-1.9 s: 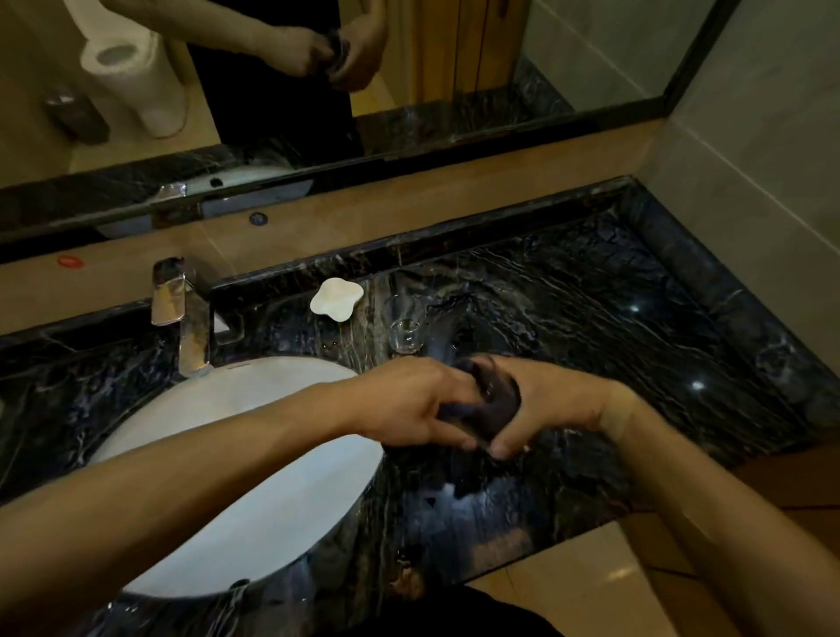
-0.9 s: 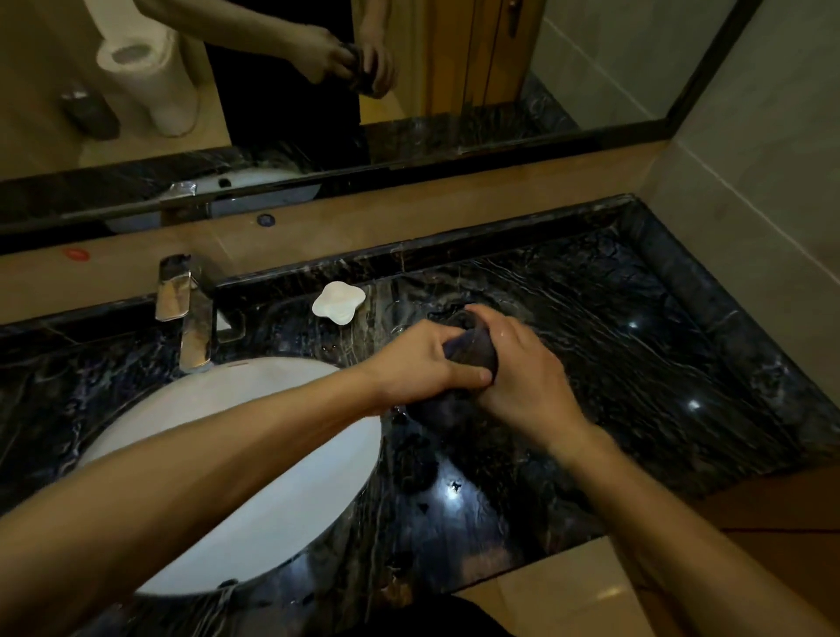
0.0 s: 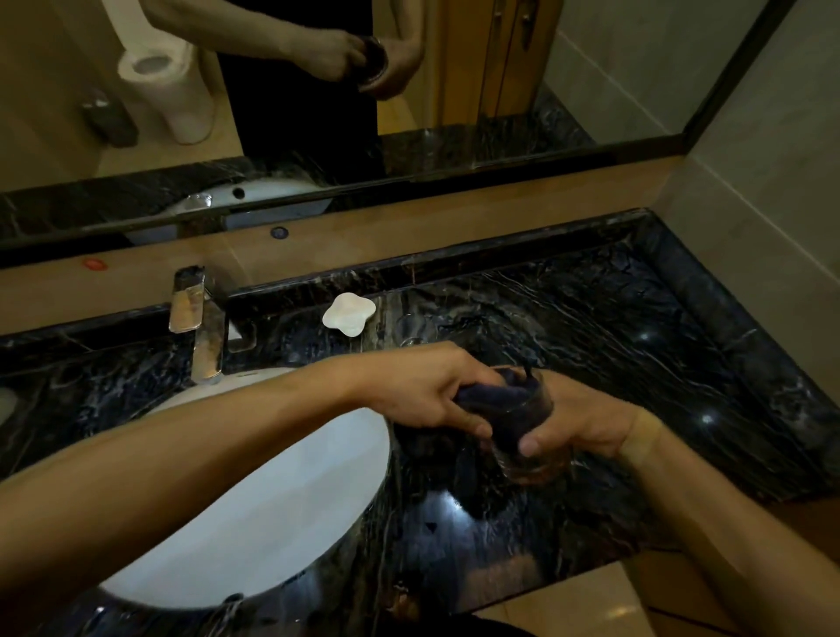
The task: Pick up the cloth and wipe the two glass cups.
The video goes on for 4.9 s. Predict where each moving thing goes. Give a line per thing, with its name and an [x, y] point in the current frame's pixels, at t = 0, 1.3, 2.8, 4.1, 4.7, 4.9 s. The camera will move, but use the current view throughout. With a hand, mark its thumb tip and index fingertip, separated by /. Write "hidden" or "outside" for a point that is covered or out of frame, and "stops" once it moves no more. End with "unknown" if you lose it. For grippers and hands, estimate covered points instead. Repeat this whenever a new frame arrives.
dark navy cloth: [505, 405] [472, 313] [458, 287] [446, 325] [436, 320] [432, 361]
clear glass cup: [524, 423] [509, 351] [505, 337] [485, 345] [474, 347] [467, 367]
left hand: [488, 429]/[494, 421] [499, 346]/[482, 308] [463, 299]/[476, 285] [447, 309]/[467, 317] [438, 309]/[457, 314] [445, 333]/[454, 343]
right hand: [512, 465]/[468, 409] [512, 307]/[498, 318] [491, 283]/[485, 308] [528, 291]/[497, 298] [490, 314]/[475, 308] [485, 317]/[462, 329]

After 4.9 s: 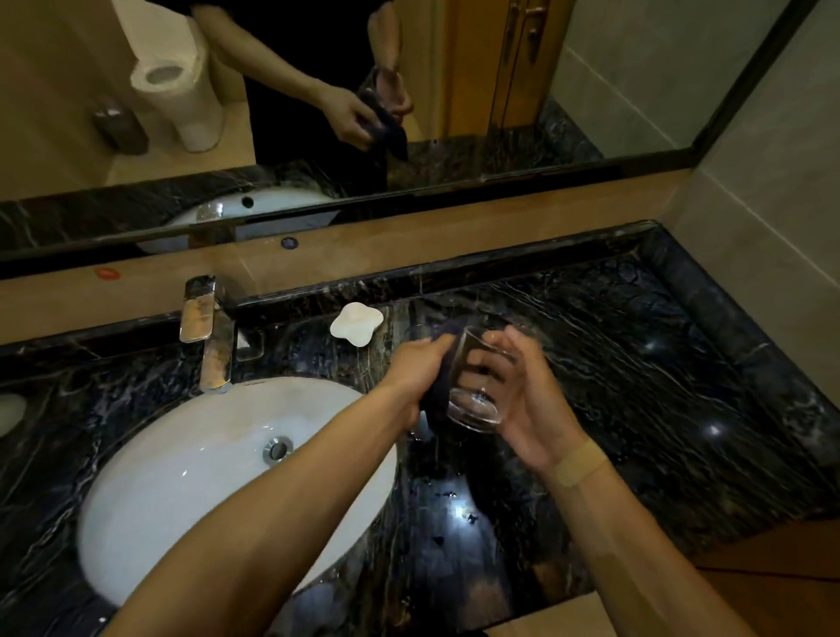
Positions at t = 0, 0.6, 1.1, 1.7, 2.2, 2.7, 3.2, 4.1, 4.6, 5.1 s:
dark navy cloth: [442, 374] [387, 431] [366, 421] [329, 398] [315, 366] [381, 413] [399, 437] [414, 387] [426, 394] [423, 359]
clear glass cup: [479, 381] [488, 415] [480, 425] stops
clear glass cup: [423, 358] [423, 358] [423, 358] [425, 351] [387, 389] [422, 452] [407, 445] [434, 396] [443, 413] [440, 358]
left hand: [456, 346]/[465, 356] [387, 405]/[398, 404] [364, 402]/[374, 394] [323, 376]/[332, 365] [322, 353]/[313, 329] [367, 492]/[400, 425] [409, 484]/[410, 456] [395, 415]/[419, 405] [404, 434]/[427, 426] [452, 390]/[431, 383]
right hand: [497, 332]/[473, 343] [458, 439]/[491, 391] [428, 404]/[493, 343] [393, 361]/[448, 339] [368, 416]/[391, 362] [395, 494]/[394, 407] [379, 493]/[384, 399] [414, 434]/[407, 363] [432, 467]/[402, 379] [415, 385]/[430, 323]

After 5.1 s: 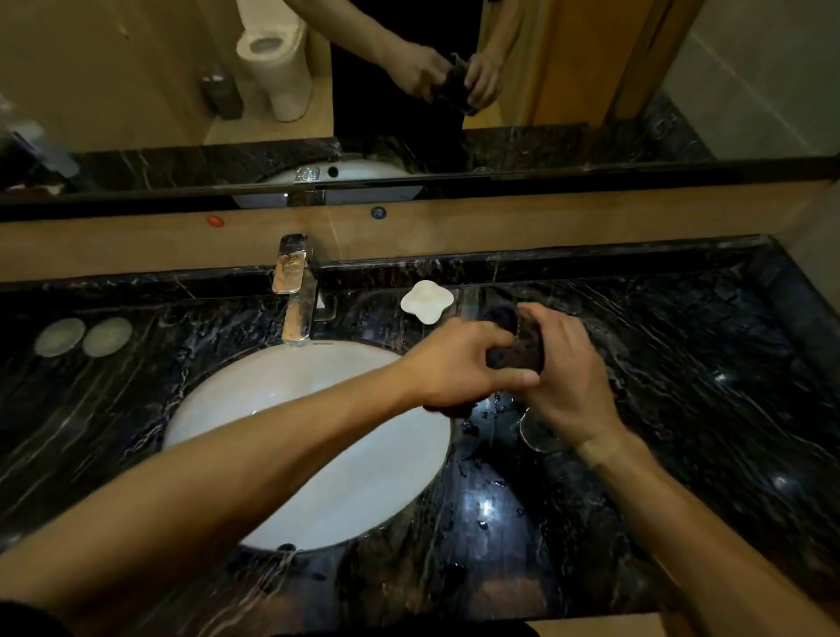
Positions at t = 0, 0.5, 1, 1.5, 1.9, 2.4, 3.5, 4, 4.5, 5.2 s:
dark navy cloth: [508, 341] [530, 380] [504, 352] [507, 359] [523, 378] [507, 372] [496, 319] [488, 410] [476, 294] [488, 375]
clear glass cup: [524, 344] [538, 413] [521, 355] [524, 363] [539, 388] [536, 352] [556, 352] [530, 363] [543, 328] [519, 362]
left hand: [535, 377]/[510, 368] [516, 440]/[513, 417] [530, 375]/[501, 380] [533, 408]/[528, 375] [511, 419]/[515, 403] [542, 385]/[549, 375] [508, 332]/[515, 301] [493, 315]/[522, 327] [501, 315]/[490, 276] [476, 318]/[502, 328]
right hand: [495, 366]/[517, 308] [531, 466]/[484, 371] [492, 382]/[510, 318] [495, 387]/[512, 323] [513, 440]/[495, 344] [524, 361]/[545, 318] [541, 325]/[540, 309] [512, 336]/[529, 310] [513, 297]/[558, 298] [559, 324]/[537, 316]

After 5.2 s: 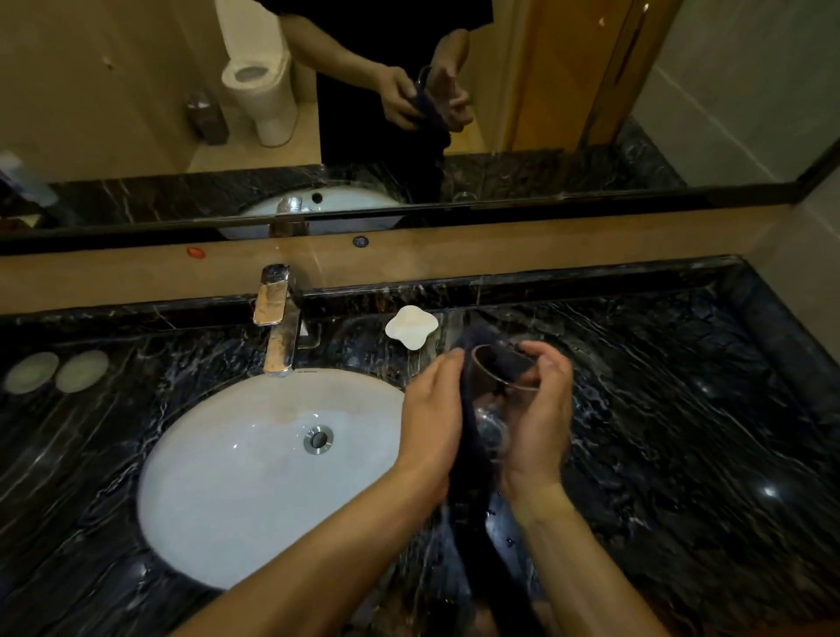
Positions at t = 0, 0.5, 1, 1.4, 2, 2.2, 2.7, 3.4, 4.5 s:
dark navy cloth: [470, 407] [459, 353] [462, 391] [454, 344] [471, 400] [472, 382] [474, 375] [429, 437] [353, 349]
clear glass cup: [500, 394] [495, 386] [489, 379] [508, 368] [508, 386] [504, 377] [508, 370] [458, 396] [491, 463]
left hand: [456, 350]/[483, 360] [497, 395]/[492, 343] [452, 332]/[475, 344] [468, 357]/[458, 319] [467, 335]/[490, 344] [450, 332]/[473, 337] [473, 370]/[479, 334] [421, 382]/[436, 406] [442, 420]/[450, 393]
right hand: [538, 354]/[517, 346] [508, 324]/[504, 327] [519, 330]/[507, 328] [487, 322]/[497, 334] [529, 358]/[496, 339] [555, 330]/[517, 339] [513, 328]/[487, 325] [452, 362]/[457, 364] [459, 468]/[503, 430]

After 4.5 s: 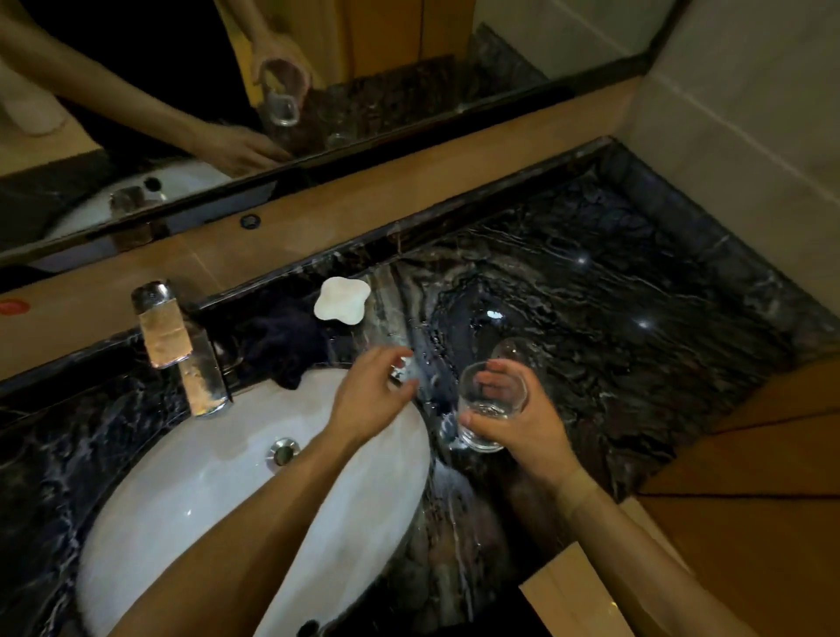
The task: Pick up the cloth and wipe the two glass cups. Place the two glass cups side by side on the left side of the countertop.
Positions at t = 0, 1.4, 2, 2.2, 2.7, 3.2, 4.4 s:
clear glass cup: [517, 359] [510, 561] outside outside hidden outside outside
clear glass cup: [490, 405] [622, 476] outside outside outside outside outside
left hand: [420, 384]/[416, 354] [527, 554]/[459, 501] outside outside outside outside outside
right hand: [462, 424]/[487, 369] [598, 524]/[597, 436] outside outside outside outside outside

